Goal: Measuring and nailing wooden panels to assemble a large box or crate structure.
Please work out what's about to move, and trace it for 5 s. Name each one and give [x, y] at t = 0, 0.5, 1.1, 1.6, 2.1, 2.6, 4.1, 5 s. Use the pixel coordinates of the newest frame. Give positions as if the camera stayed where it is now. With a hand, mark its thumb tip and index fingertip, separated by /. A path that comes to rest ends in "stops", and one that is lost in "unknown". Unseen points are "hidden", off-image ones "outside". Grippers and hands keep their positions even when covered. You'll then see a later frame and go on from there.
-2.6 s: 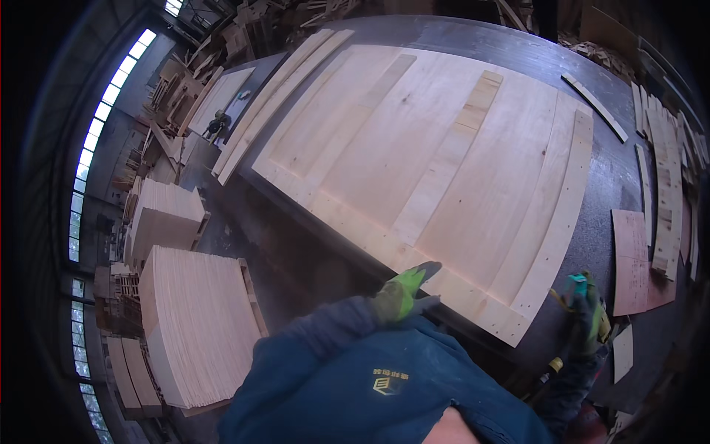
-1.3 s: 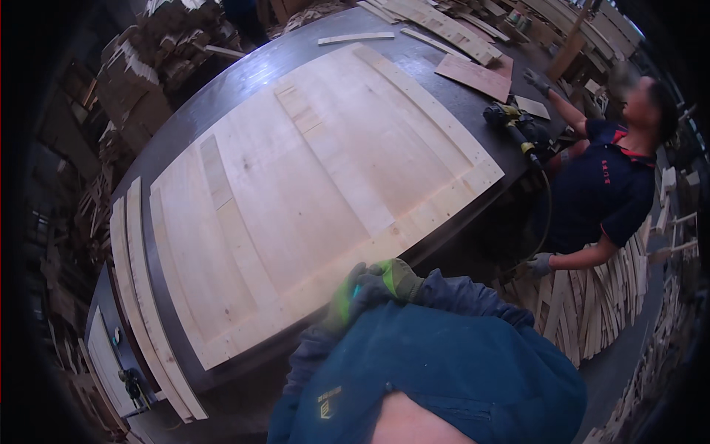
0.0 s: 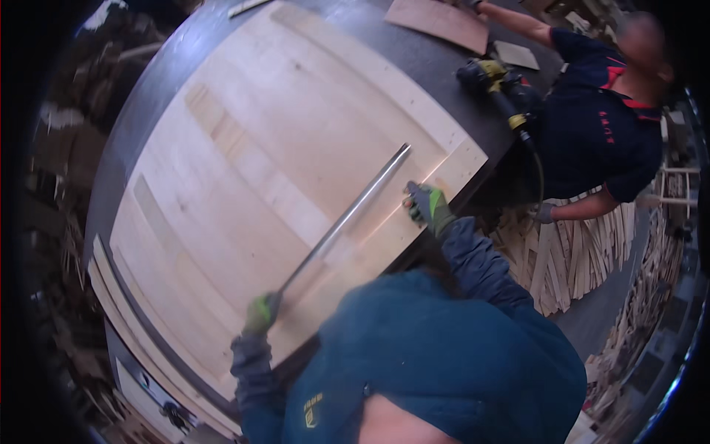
teal tape measure with steel blade: [273, 300] [272, 297] [284, 280] [288, 265] [278, 266] hidden [274, 264] [274, 263]
pale wooden slat with yellowish end: [251, 169] [251, 169] [251, 169] [289, 178] [285, 181] [286, 187] [288, 182] [287, 181]
left hand: [280, 301]/[282, 302] [280, 288]/[282, 294] [287, 273]/[287, 278] [284, 260]/[284, 264] [279, 259]/[282, 262] unknown
right hand: [409, 189]/[405, 192] [407, 189]/[401, 195] [387, 168]/[386, 174] [261, 184]/[259, 144] [249, 186]/[251, 146] [248, 189]/[250, 146] [247, 182]/[255, 150] [248, 182]/[252, 142]

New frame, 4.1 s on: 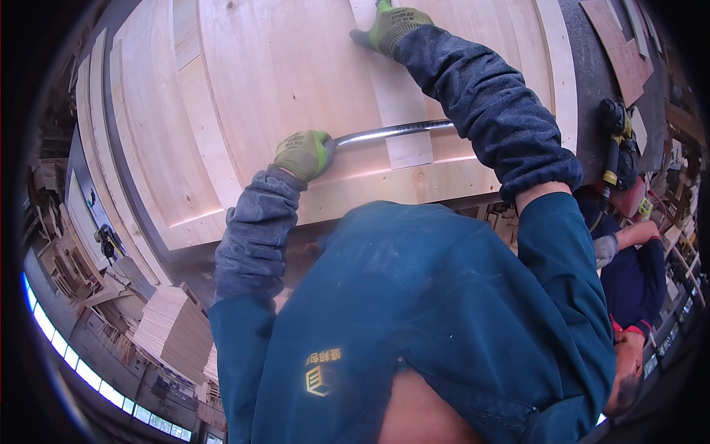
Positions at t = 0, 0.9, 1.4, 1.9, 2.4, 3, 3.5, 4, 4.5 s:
teal tape measure with steel blade: [327, 147] [328, 145] [328, 145] [330, 145] [330, 143] [348, 215] [310, 258] [279, 206] [281, 178]
pale wooden slat with yellowish end: [389, 61] [391, 59] [392, 58] [392, 59] [392, 58] [386, 19] stops
pale wooden slat with grayish end: [199, 98] [199, 98] [199, 98] [199, 98] [199, 98] [199, 98] [199, 98] [199, 98] [178, 149]
left hand: [335, 142]/[330, 145] [335, 141]/[331, 145] [336, 140]/[331, 144] [337, 140]/[332, 144] [336, 138]/[331, 142] [331, 207]/[346, 197] [243, 247]/[252, 236] [192, 266]/[199, 255] [167, 161]/[154, 145]
right hand: [361, 32]/[394, 5] [363, 33]/outside [364, 30]/outside [367, 32]/outside [369, 28]/outside [335, 225]/[337, 185] [298, 259]/[304, 246] [270, 201]/[281, 198] [274, 176]/[285, 171]

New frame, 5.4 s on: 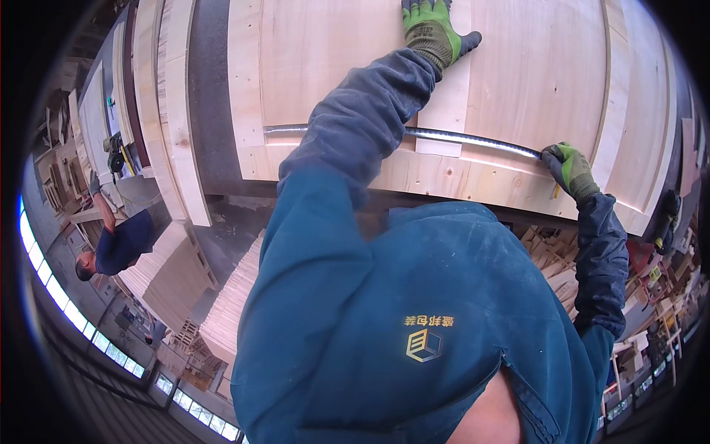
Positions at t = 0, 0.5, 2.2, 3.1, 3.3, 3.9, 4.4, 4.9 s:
teal tape measure with steel blade: [549, 159] [546, 157] [447, 232] [332, 155] [321, 160] stops
pale wooden slat with grayish end: [449, 47] [450, 49] [448, 13] stops
left hand: [481, 37]/outside [479, 36]/outside [466, 220]/[465, 203] [380, 144]/[366, 153] [368, 148]/[357, 155] [366, 144]/[358, 152] [362, 145]/[356, 151] [370, 144]/[359, 152]
right hand: [552, 154]/[551, 153] [550, 153]/[549, 153] [485, 228]/[479, 210] [609, 190]/[620, 189] [603, 180]/[615, 179] stops

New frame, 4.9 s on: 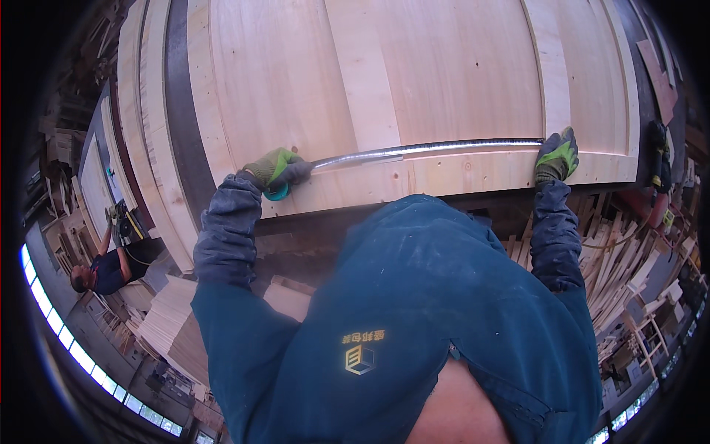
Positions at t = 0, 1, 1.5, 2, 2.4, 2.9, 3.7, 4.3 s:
teal tape measure with steel blade: [278, 188] [552, 241] [559, 219] [551, 184] [531, 169] [529, 154] [525, 149] [529, 156]
left hand: [311, 168]/[307, 177] [576, 206]/[570, 207] [578, 197]/[564, 203] [574, 167]/[559, 173] [552, 152]/[541, 158] [548, 141]/[535, 146] [543, 135]/[532, 142] [549, 141]/[536, 149]
right hand: [558, 132]/[573, 126] [577, 222]/[569, 194] [640, 196]/[634, 190] [664, 148]/[657, 141] [610, 68]/[611, 54] [567, 32]/[582, 16] [559, 23]/[571, 11] [578, 68]/[587, 44]

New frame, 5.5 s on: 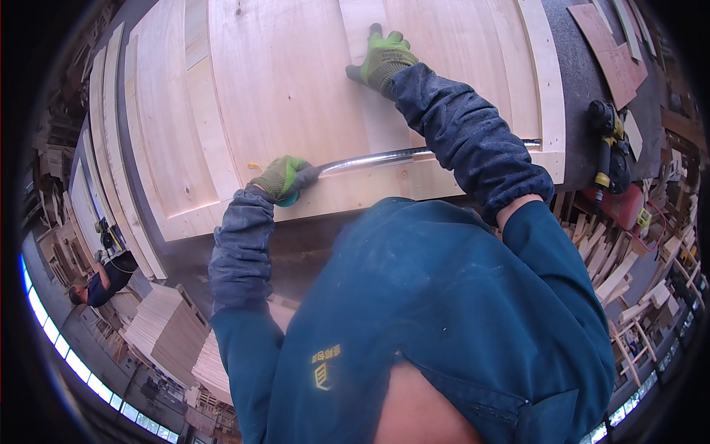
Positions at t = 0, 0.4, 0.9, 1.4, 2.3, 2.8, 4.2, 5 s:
teal tape measure with steel blade: [290, 194] [291, 193] [292, 193] [285, 197] [303, 279] [282, 286] [268, 174] [265, 171]
pale wooden slat with yellowish end: [372, 61] [372, 60] [373, 60] [371, 57] [365, 30] stops
pale wooden slat with grayish end: [204, 94] [204, 94] [204, 94] [204, 94] [204, 94] [204, 94] [212, 118] [213, 125]
left hand: [320, 171]/[313, 181] [320, 170]/[313, 181] [321, 171]/[314, 181] [314, 175]/[311, 183] [282, 258]/[296, 247] [245, 256]/[256, 243] [182, 143]/[162, 122] [189, 136]/[169, 118]
right hand: [357, 69]/[385, 29] [359, 68]/[387, 29] [360, 68]/[388, 29] [356, 70]/[384, 29] [307, 276]/[313, 260] [272, 283]/[282, 282] [261, 174]/[271, 171] [259, 172]/[270, 170]

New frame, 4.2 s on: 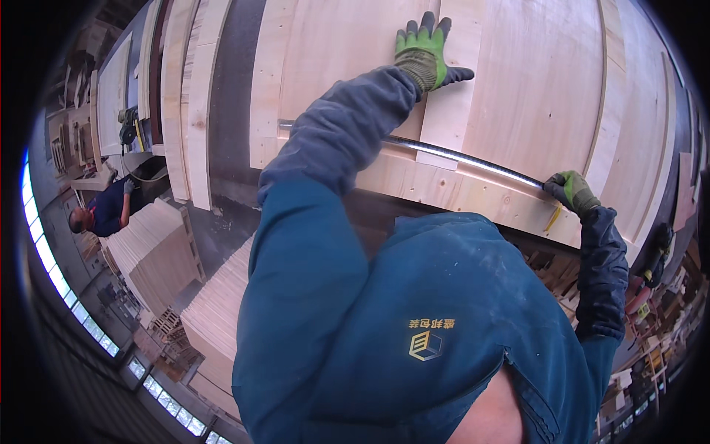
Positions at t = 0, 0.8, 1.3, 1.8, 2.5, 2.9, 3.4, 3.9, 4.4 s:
teal tape measure with steel blade: [556, 189] [551, 183] [551, 183] [550, 184] [550, 182] [553, 185] [608, 238] [640, 309] [643, 254]
left hand: [471, 73]/[447, 20] [483, 74]/[453, 24] [480, 68]/[455, 22] [484, 73]/[457, 26] [484, 72]/[456, 26] [487, 75]/[461, 27] [435, 77]/[394, 44] [478, 205]/[479, 185] [505, 201]/[490, 181]
right hand: [553, 186]/[554, 186] [549, 181]/[552, 184] [549, 181]/[552, 184] [548, 181]/[552, 184] [548, 179]/[552, 183] [551, 182]/[554, 184] [608, 235]/[606, 239] [641, 299]/[640, 304] [642, 255]/[642, 255]

